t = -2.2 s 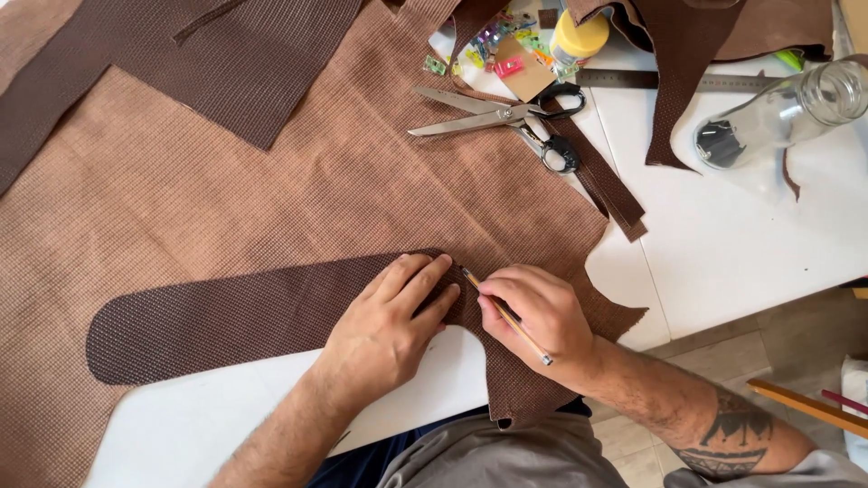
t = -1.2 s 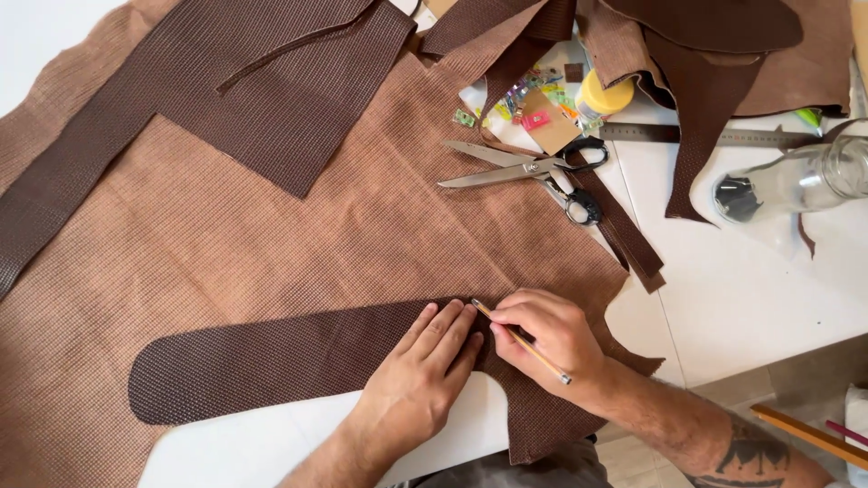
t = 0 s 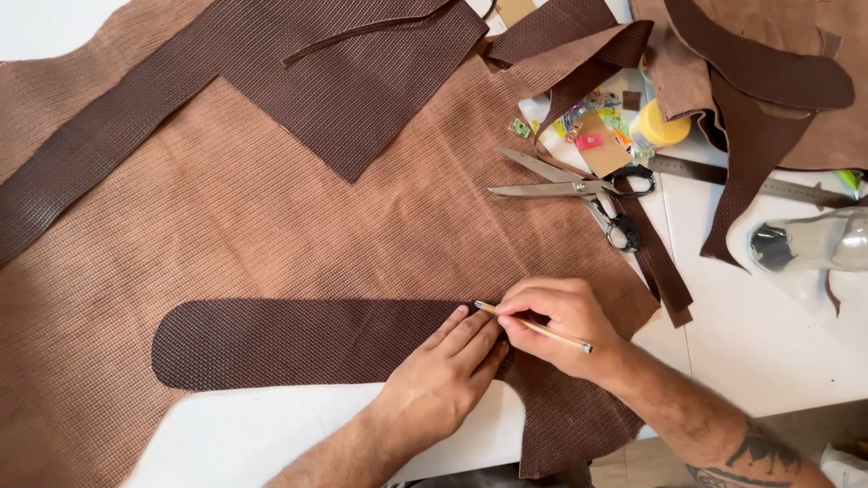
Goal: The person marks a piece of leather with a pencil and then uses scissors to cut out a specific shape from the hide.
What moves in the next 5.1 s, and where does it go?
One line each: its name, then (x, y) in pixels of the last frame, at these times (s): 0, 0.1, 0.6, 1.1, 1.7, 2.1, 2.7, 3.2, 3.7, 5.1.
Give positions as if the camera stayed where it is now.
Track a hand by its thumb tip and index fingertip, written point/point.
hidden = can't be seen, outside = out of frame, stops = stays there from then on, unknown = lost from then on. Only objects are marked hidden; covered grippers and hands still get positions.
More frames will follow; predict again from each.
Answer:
orange pen: (534, 327) (544, 320) (539, 310) (511, 312) (481, 313) (459, 314) (463, 311) (426, 310) (415, 309) (345, 311)
left hand: (487, 367)/(510, 339) (487, 362)/(505, 335) (474, 368)/(483, 326) (463, 365)/(468, 329) (435, 358)/(424, 327) (434, 360)/(424, 325) (389, 357)/(389, 331) (396, 359)/(390, 330) (393, 359)/(385, 328) (355, 368)/(320, 323)
right hand: (501, 315)/(500, 313) (505, 309)/(508, 310) (510, 304)/(507, 302) (483, 308)/(480, 304) (454, 312)/(450, 305) (432, 312)/(429, 308) (443, 309)/(444, 311) (408, 311)/(407, 310) (393, 307)/(393, 307) (329, 315)/(324, 313)

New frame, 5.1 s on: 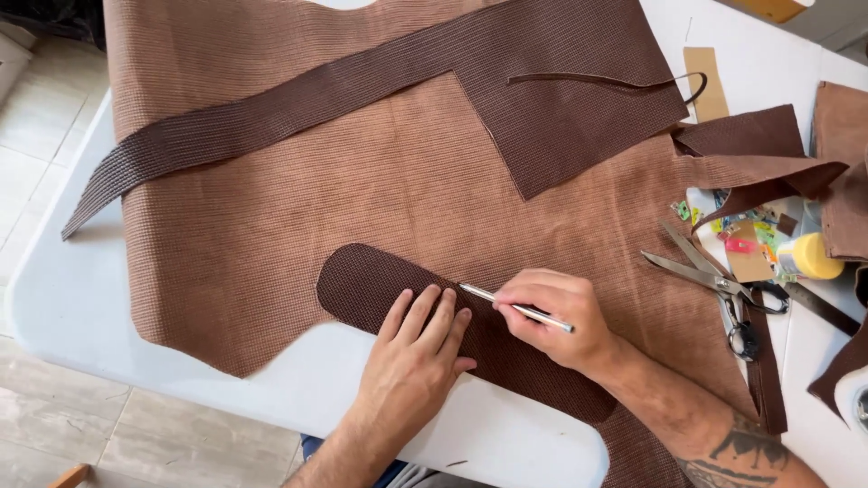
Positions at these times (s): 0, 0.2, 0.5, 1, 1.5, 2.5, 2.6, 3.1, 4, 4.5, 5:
orange pen: (517, 308) (513, 305) (492, 295) (459, 279) (426, 266) (400, 233) (396, 233) (378, 236) (337, 260) (330, 272) (323, 283)
left hand: (478, 359)/(465, 308) (450, 334)/(451, 303) (436, 321)/(425, 289) (434, 325)/(407, 280) (414, 315)/(402, 283) (407, 313)/(397, 284) (407, 313)/(396, 284) (408, 314)/(395, 283) (399, 318)/(379, 279) (395, 336)/(379, 280) (396, 335)/(383, 285)
right hand: (499, 305)/(496, 302) (496, 303)/(494, 300) (475, 293)/(474, 291) (443, 277)/(442, 277) (406, 263)/(406, 263) (377, 230)/(383, 234) (372, 232)/(379, 239) (351, 235)/(362, 241) (313, 260)/(323, 263) (306, 273)/(315, 276) (296, 287)/(310, 289)

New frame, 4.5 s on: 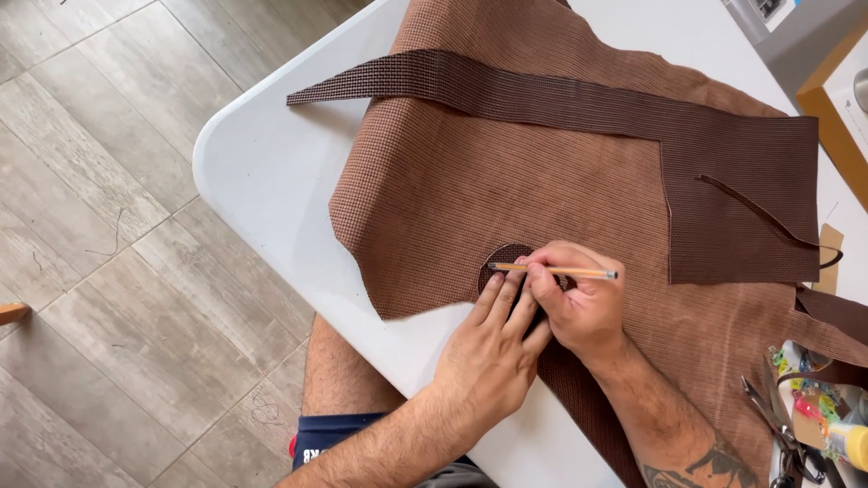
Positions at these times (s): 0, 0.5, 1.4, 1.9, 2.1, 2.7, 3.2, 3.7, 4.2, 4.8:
orange pen: (552, 270) (549, 276) (682, 295) (556, 323) (549, 319) (554, 324) (553, 326) (557, 332) (753, 417) (704, 390)
left hand: (538, 349)/(557, 293) (533, 348)/(548, 298) (531, 315)/(536, 300) (498, 296)/(513, 291) (500, 296)/(512, 298) (500, 295)/(512, 305) (500, 295)/(512, 306) (499, 296)/(514, 310) (501, 257)/(543, 272) (501, 301)/(553, 276)
right hand: (532, 260)/(524, 264) (524, 268)/(518, 274) (665, 288)/(657, 295) (534, 314)/(521, 316) (527, 309)/(517, 312) (532, 311)/(522, 322) (530, 315)/(521, 327) (532, 319)/(524, 331) (746, 413)/(715, 407) (668, 469)/(705, 434)

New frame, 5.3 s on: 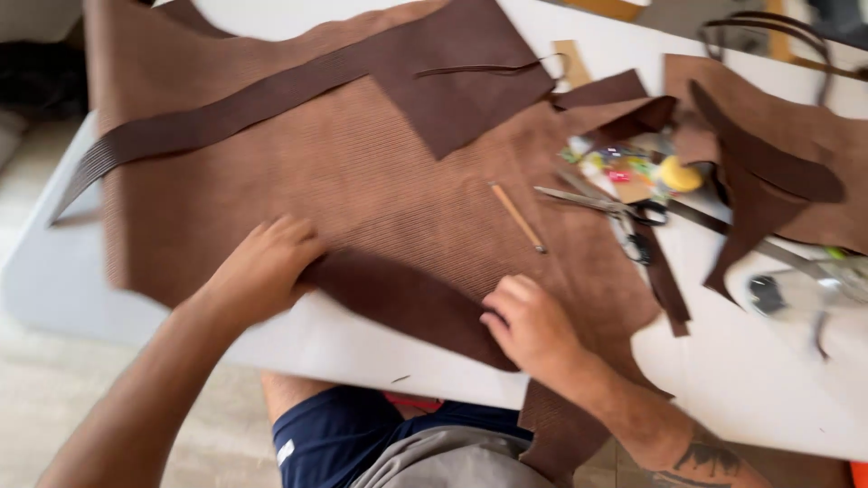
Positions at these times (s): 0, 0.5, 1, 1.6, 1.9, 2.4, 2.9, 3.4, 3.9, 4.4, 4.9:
dark brown leather template with rounded ends: (414, 306) (380, 139) (394, 154) (380, 145) (368, 151) stops
black-handled metal scissors: (617, 209) (617, 209) (614, 217) (634, 203) (620, 234) (377, 317) (340, 291) (340, 289) (344, 290) (343, 293) (332, 294)
large tan leather hide: (400, 190) (400, 190) (400, 190) (400, 190) (400, 190) (362, 202) (346, 202) stops
left hand: (310, 292)/(325, 259) (307, 190)/(280, 118) (217, 318)/(203, 298) (296, 182)/(296, 166) (272, 281)/(255, 254) (221, 250)/(229, 268) (216, 245)/(220, 265) (215, 244)/(220, 265) (215, 246)/(220, 274) (213, 248)/(219, 282) (204, 252)/(214, 277)
right hand: (485, 318)/(481, 303) (624, 210)/(628, 190) (642, 264)/(630, 213) (654, 245)/(653, 210) (625, 308)/(605, 254) (392, 351)/(391, 349) (347, 320)/(356, 319) (347, 316)/(355, 312) (354, 313)/(362, 311) (354, 316)/(366, 315) (338, 322)/(344, 324)

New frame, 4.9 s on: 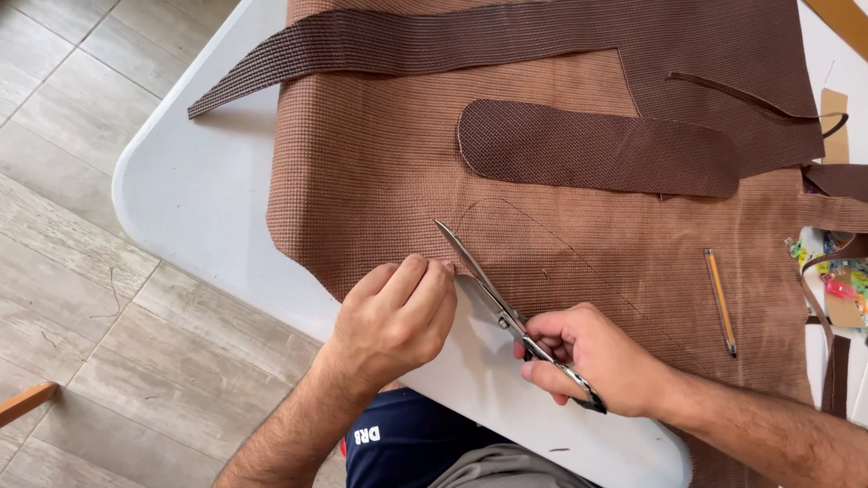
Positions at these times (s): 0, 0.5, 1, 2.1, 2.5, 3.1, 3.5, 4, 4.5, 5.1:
black-handled metal scissors: (509, 319) (508, 319) (493, 332) (470, 376) outside outside outside outside outside outside
large tan leather hide: (563, 217) (562, 219) (559, 219) (553, 220) (536, 220) (575, 225) (581, 231) (585, 251) (597, 262) (603, 270)
left hand: (449, 260)/(439, 290) (436, 269)/(429, 311) (440, 260)/(429, 288) (425, 268)/(419, 298) (485, 272)/(487, 286) (703, 433)/(670, 430) (737, 458)/(707, 440) (733, 458)/(722, 445) (732, 460)/(727, 448) (756, 465)/(737, 450)
right hand: (524, 368)/(527, 369) (518, 369)/(526, 376) (491, 385)/(488, 384) (456, 414)/(453, 413) outside outside outside outside outside outside

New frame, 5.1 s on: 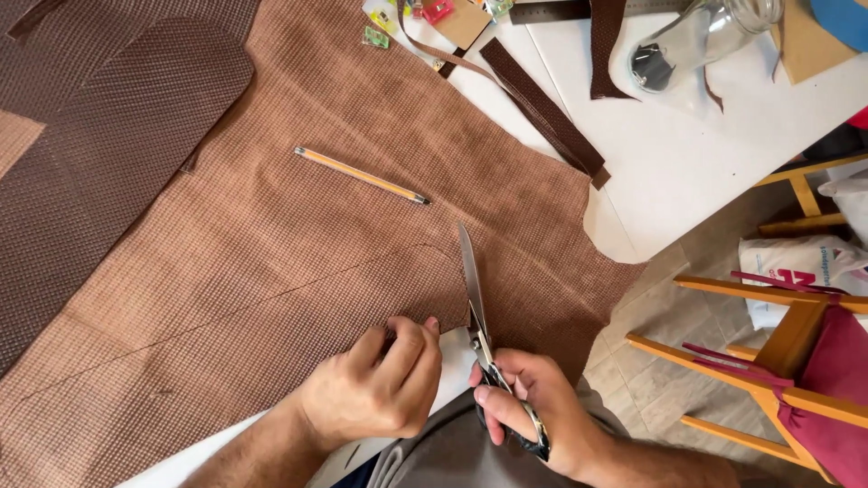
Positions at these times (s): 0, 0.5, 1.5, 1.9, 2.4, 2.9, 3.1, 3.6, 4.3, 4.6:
black-handled metal scissors: (483, 347) (489, 346) (491, 315) (505, 312) (520, 299) (493, 272) (498, 271) (510, 256) (493, 257) (496, 252)
large tan leather hide: (244, 258) (249, 250) (228, 247) (229, 246) (225, 254) (199, 256) (197, 263) (195, 264) (187, 298) (179, 302)
left hand: (441, 330)/(426, 327) (439, 324)/(420, 329) (450, 357)/(452, 320) (451, 351)/(451, 322) (452, 346)/(448, 323) (453, 351)/(447, 323) (449, 360)/(446, 325) (450, 364)/(441, 335) (448, 363)/(444, 317) (441, 370)/(442, 321)
right hand: (476, 393)/(472, 394) (490, 392)/(489, 396) (498, 360)/(500, 360) (516, 351)/(521, 356) (536, 336)/(547, 334) (513, 314)/(517, 310) (521, 304)/(528, 302) (542, 275)/(564, 265) (534, 274)/(548, 243) (536, 262)/(553, 232)

